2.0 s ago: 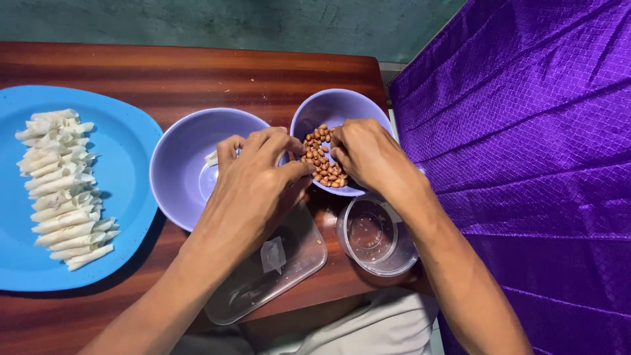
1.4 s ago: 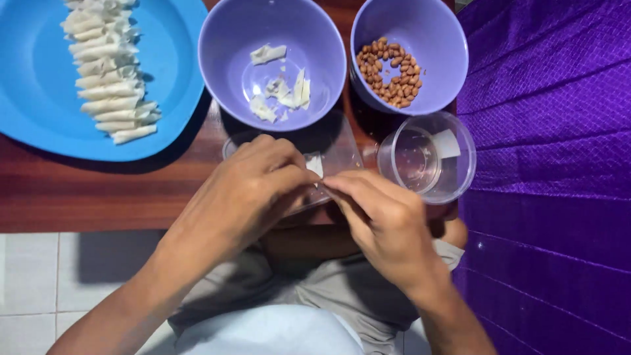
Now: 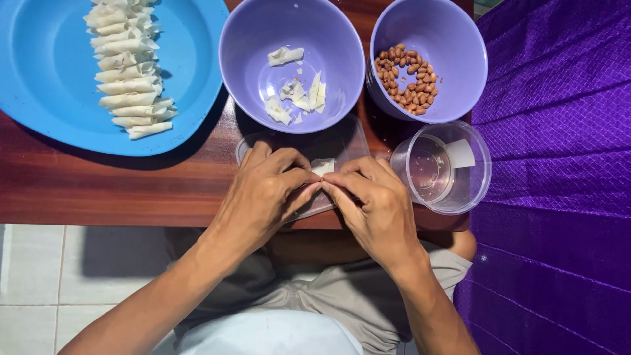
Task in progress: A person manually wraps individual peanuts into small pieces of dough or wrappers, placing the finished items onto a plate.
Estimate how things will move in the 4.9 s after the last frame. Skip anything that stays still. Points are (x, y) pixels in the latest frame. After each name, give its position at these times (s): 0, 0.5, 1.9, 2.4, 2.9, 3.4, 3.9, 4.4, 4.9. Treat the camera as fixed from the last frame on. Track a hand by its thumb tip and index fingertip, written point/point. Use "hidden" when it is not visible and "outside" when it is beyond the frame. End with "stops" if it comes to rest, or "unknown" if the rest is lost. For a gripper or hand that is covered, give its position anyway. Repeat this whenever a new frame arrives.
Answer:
small white wrapper piece: (322, 168) (329, 171) (345, 210) (339, 204) (334, 184) (326, 179) (320, 179) (310, 172) (302, 172)
left hand: (315, 187)/(317, 182) (314, 184)/(316, 177) (330, 211)/(354, 188) (327, 210)/(332, 206) (326, 198)/(329, 185) (313, 193)/(321, 177) (307, 182)/(320, 176) (302, 194)/(310, 174) (300, 192)/(305, 172)
right hand: (326, 188)/(326, 177) (329, 187)/(328, 175) (349, 211)/(339, 215) (361, 206)/(328, 202) (329, 210)/(335, 199) (325, 199)/(332, 188) (323, 190)/(327, 179) (311, 186)/(318, 172) (303, 192)/(311, 179)

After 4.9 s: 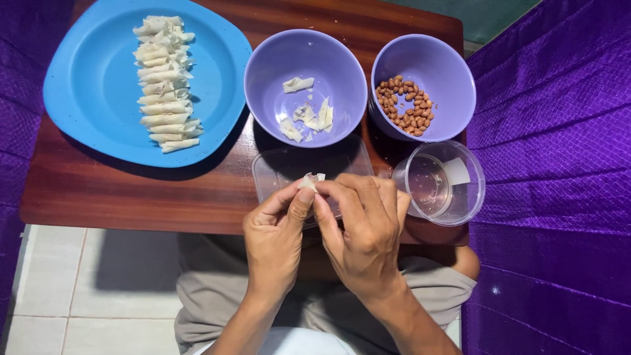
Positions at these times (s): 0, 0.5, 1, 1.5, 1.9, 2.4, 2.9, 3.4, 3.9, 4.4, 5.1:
small white wrapper piece: (311, 181) (331, 191) (387, 196) (401, 213) (400, 212) (396, 206) (375, 196) (375, 205) (328, 206) (157, 175) (136, 131)
left hand: (309, 199)/(313, 183) (326, 200)/(333, 192) (380, 203)/(383, 195) (392, 219)/(399, 213) (392, 216)/(398, 212) (391, 216)/(396, 206) (372, 211)/(375, 197) (366, 215)/(373, 205) (316, 215)/(324, 203) (159, 190)/(158, 172) (123, 132)/(119, 108)
right hand: (312, 197)/(320, 185) (348, 215)/(356, 195) (450, 202)/(445, 186) (409, 218)/(415, 206) (411, 220)/(415, 221) (412, 229)/(423, 191) (383, 218)/(388, 200) (375, 219)/(378, 204) (331, 219)/(332, 205) (177, 181)/(152, 167) (163, 136)/(143, 119)

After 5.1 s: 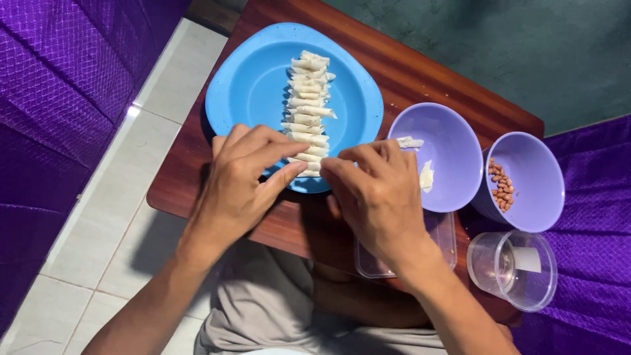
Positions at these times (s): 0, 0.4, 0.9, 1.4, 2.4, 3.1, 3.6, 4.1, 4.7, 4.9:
small white wrapper piece: (312, 170) (309, 168) (310, 169) (311, 169) hidden (286, 185) stops
thin white wrapper piece: (426, 176) (426, 176) (426, 176) (426, 176) (426, 176) (426, 176) (430, 184) (449, 195) (445, 180) (450, 164)
left hand: (304, 169)/(308, 148) (306, 172)/(306, 163) (304, 169)/(303, 162) (305, 178)/(305, 163) (377, 196)/(386, 184) (398, 216)/(411, 197) (408, 212)/(417, 198) (449, 216)/(455, 206) (461, 172)/(465, 158) (454, 167)/(465, 142)
right hand: (328, 179)/(323, 163) (323, 175)/(315, 158) (321, 176)/(318, 163) (324, 183)/(317, 164) (459, 177)/(456, 157) (444, 170)/(433, 163) (445, 195)/(452, 189) (459, 219)/(455, 209) (466, 179)/(458, 174) (475, 169)/(468, 162)

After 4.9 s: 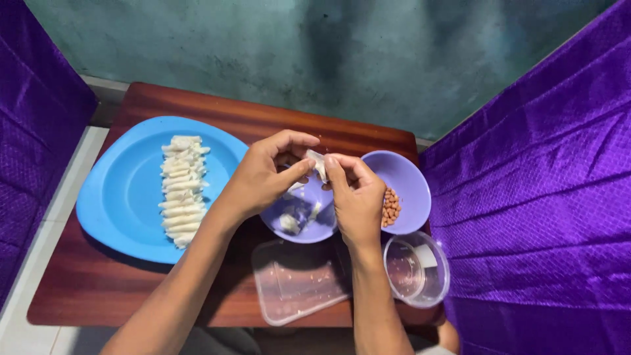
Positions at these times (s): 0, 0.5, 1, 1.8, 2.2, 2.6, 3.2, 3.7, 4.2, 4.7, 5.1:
left hand: (310, 165)/(315, 142) (314, 157)/(317, 135) (315, 159)/(317, 129) (317, 170)/(321, 124) (317, 171)/(324, 127) (314, 161)/(319, 123) (309, 154)/(317, 127) (311, 163)/(318, 130) (311, 166)/(318, 131) (312, 171)/(316, 146) (311, 170)/(311, 167)
right hand: (328, 161)/(325, 157) (331, 156)/(338, 141) (324, 167)/(339, 146) (327, 167)/(343, 145) (331, 167)/(353, 143) (324, 168)/(354, 141) (326, 167)/(347, 147) (324, 168)/(345, 146) (331, 167)/(354, 145) (330, 168)/(354, 143) (332, 170)/(355, 148)

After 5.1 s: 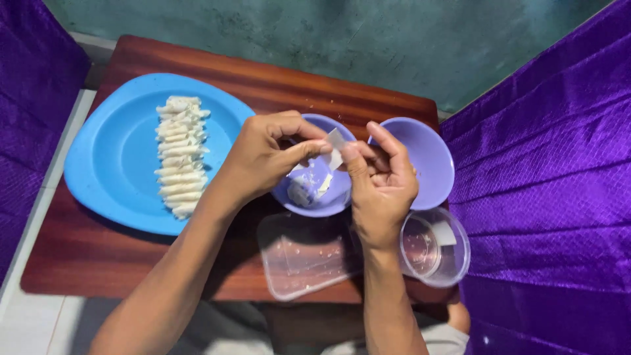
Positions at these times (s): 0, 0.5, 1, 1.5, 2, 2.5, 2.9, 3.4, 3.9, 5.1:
thin white wrapper piece: (335, 148) (327, 236) (325, 237) (327, 226) (327, 226) (327, 226) (327, 226) (327, 226) (327, 226) (327, 240)
tiny white wrapper scrap: hidden hidden hidden hidden hidden hidden (312, 147) (326, 166) (343, 188) (346, 242)
left hand: (326, 148)/(326, 144) (318, 239)/(318, 219) (311, 232)/(309, 228) (279, 201)/(288, 198) (280, 204)/(288, 196) (281, 204)/(288, 194) (280, 206)/(287, 197) (279, 207)/(288, 199) (279, 207)/(286, 198) (308, 250)/(321, 238)
right hand: (349, 148)/(377, 122) (343, 244)/(354, 225) (345, 239)/(352, 229) (319, 162)/(309, 157) (317, 155)/(314, 152) (321, 170)/(318, 164) (323, 154)/(322, 154) (318, 155)/(320, 155) (352, 194)/(345, 196) (351, 252)/(350, 245)

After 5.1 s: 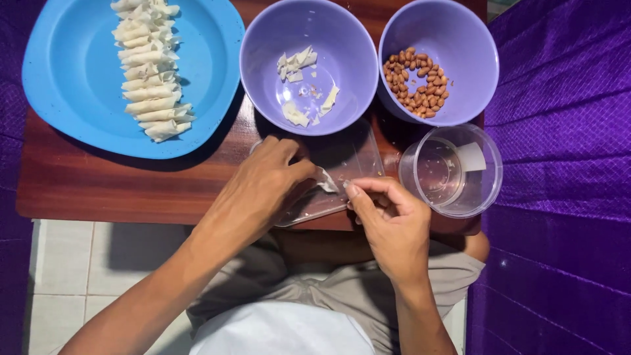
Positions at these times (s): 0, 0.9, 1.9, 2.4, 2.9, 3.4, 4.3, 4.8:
thin white wrapper piece: (326, 181) (322, 203) (325, 197) (317, 202) (317, 188) (316, 190) (320, 190) (316, 183)
tiny white wrapper scrap: (347, 184) (330, 196) hidden hidden hidden hidden hidden hidden
left hand: (303, 192)/(317, 179) (313, 202)/(325, 189) (312, 194)/(320, 192) (314, 196)/(321, 191) (318, 193)/(320, 182) (312, 191)/(318, 190) (309, 189)/(306, 186) (307, 185)/(302, 182)
right hand: (352, 195)/(352, 187) (334, 212)/(337, 202) (341, 199)/(345, 177) (323, 205)/(336, 173) (324, 198)/(338, 165) (322, 204)/(330, 184) (337, 191)/(333, 189) (332, 189)/(328, 187)

